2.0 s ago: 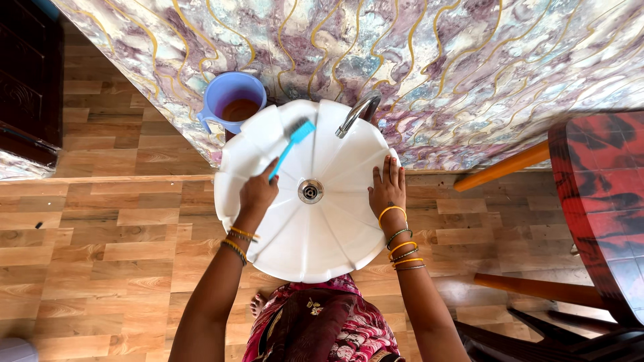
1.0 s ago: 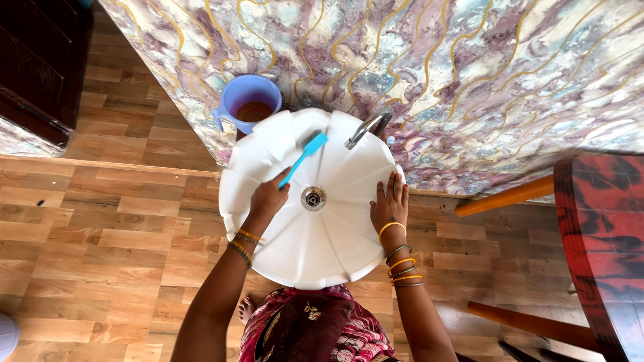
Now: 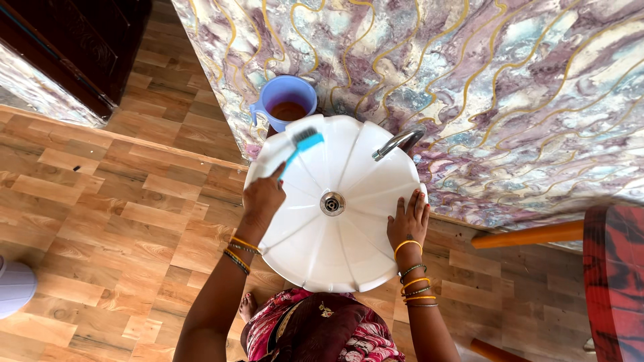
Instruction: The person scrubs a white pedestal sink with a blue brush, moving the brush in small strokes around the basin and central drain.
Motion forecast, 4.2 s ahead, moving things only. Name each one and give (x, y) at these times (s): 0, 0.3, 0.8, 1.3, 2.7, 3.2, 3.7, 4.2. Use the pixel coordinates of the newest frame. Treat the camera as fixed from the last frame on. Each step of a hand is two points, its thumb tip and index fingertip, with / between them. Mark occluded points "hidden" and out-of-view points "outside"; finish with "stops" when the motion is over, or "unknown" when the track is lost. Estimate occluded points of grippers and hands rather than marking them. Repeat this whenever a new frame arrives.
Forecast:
blue scrub brush: (296, 154) (306, 176) (281, 161) (301, 189) (302, 193) (288, 197) (255, 190) (277, 193)
left hand: (281, 181)/(283, 162) (293, 199)/(294, 182) (271, 193)/(269, 174) (288, 208)/(289, 192) (287, 214)/(289, 198) (267, 215)/(273, 202) (233, 209)/(237, 196) (256, 207)/(261, 196)

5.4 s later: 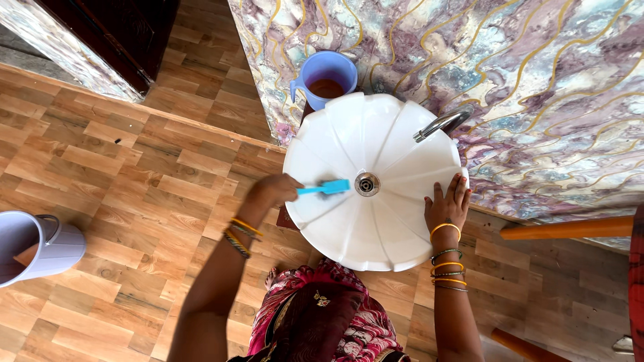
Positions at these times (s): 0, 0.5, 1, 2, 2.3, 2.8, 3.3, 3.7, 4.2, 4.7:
blue scrub brush: (322, 189) (303, 193) (331, 202) (315, 226) (340, 210) (348, 225) (348, 228) (374, 248) (381, 243) (340, 201)
left hand: (296, 197)/(302, 190) (277, 201)/(282, 193) (304, 210)/(312, 203) (283, 230)/(294, 223) (315, 225)/(323, 212) (318, 236)/(326, 226) (320, 239)/(328, 228) (339, 254)/(354, 244) (346, 250)/(360, 239) (316, 218)/(323, 206)

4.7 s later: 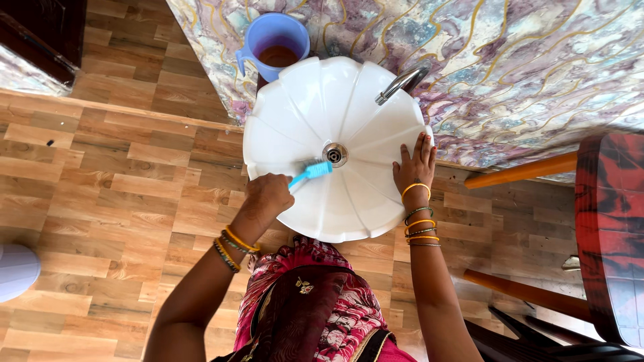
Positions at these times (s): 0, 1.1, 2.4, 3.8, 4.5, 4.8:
blue scrub brush: (306, 174) (284, 174) (272, 153) (294, 142) (298, 149) (271, 108)
left hand: (284, 196)/(290, 182) (259, 194)/(264, 179) (250, 175)/(254, 160) (277, 167)/(278, 151) (281, 176)/(283, 157) (256, 142)/(255, 121)

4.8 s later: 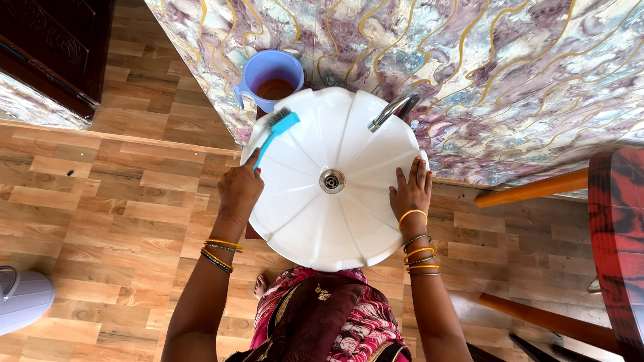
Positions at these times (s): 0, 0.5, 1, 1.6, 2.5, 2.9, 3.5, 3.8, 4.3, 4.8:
blue scrub brush: (272, 137) (304, 166) (309, 171) (319, 171) (320, 130) (322, 160) (333, 148) (348, 158) (335, 164) (347, 145)
left hand: (257, 169)/(257, 150) (285, 188)/(291, 172) (290, 196)/(295, 178) (299, 193)/(303, 176) (305, 161)/(306, 140) (308, 185)/(308, 167) (321, 176)/(319, 158) (330, 179)/(332, 160) (321, 188)/(320, 172) (334, 172)/(332, 155)

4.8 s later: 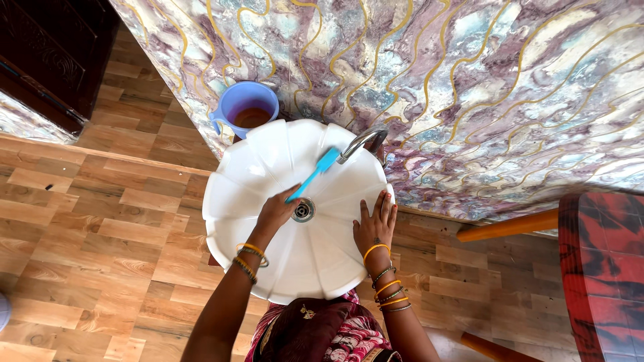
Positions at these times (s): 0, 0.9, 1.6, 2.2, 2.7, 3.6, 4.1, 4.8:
blue scrub brush: (314, 174) (324, 187) (330, 188) (313, 198) (286, 210) (295, 220) (254, 222) (230, 233)
left hand: (300, 200)/(300, 183) (304, 207)/(309, 190) (308, 205)/(317, 190) (287, 215)/(296, 201) (269, 230)/(272, 216) (276, 241)/(280, 227) (237, 245)/(238, 231) (208, 262)/(217, 249)

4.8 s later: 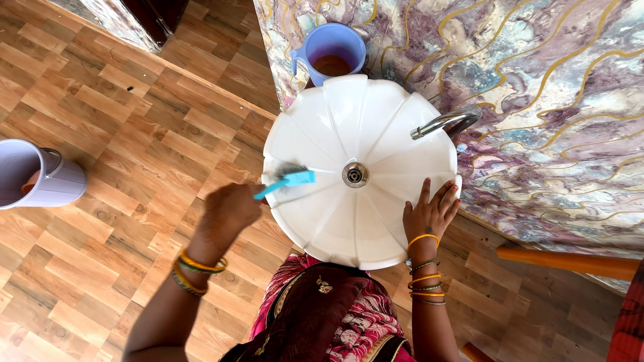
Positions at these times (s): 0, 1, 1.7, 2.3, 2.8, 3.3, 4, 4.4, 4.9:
blue scrub brush: (283, 183) (300, 170) (291, 148) (290, 129) (299, 131) (321, 157) (321, 162) (317, 152) (321, 114)
left hand: (256, 204)/(266, 195) (279, 192)/(282, 175) (268, 170)/(271, 155) (265, 150)/(270, 136) (275, 149)/(283, 135) (293, 171)/(302, 158) (293, 174)/(303, 163) (292, 168)/(299, 154) (297, 142)/(304, 129)

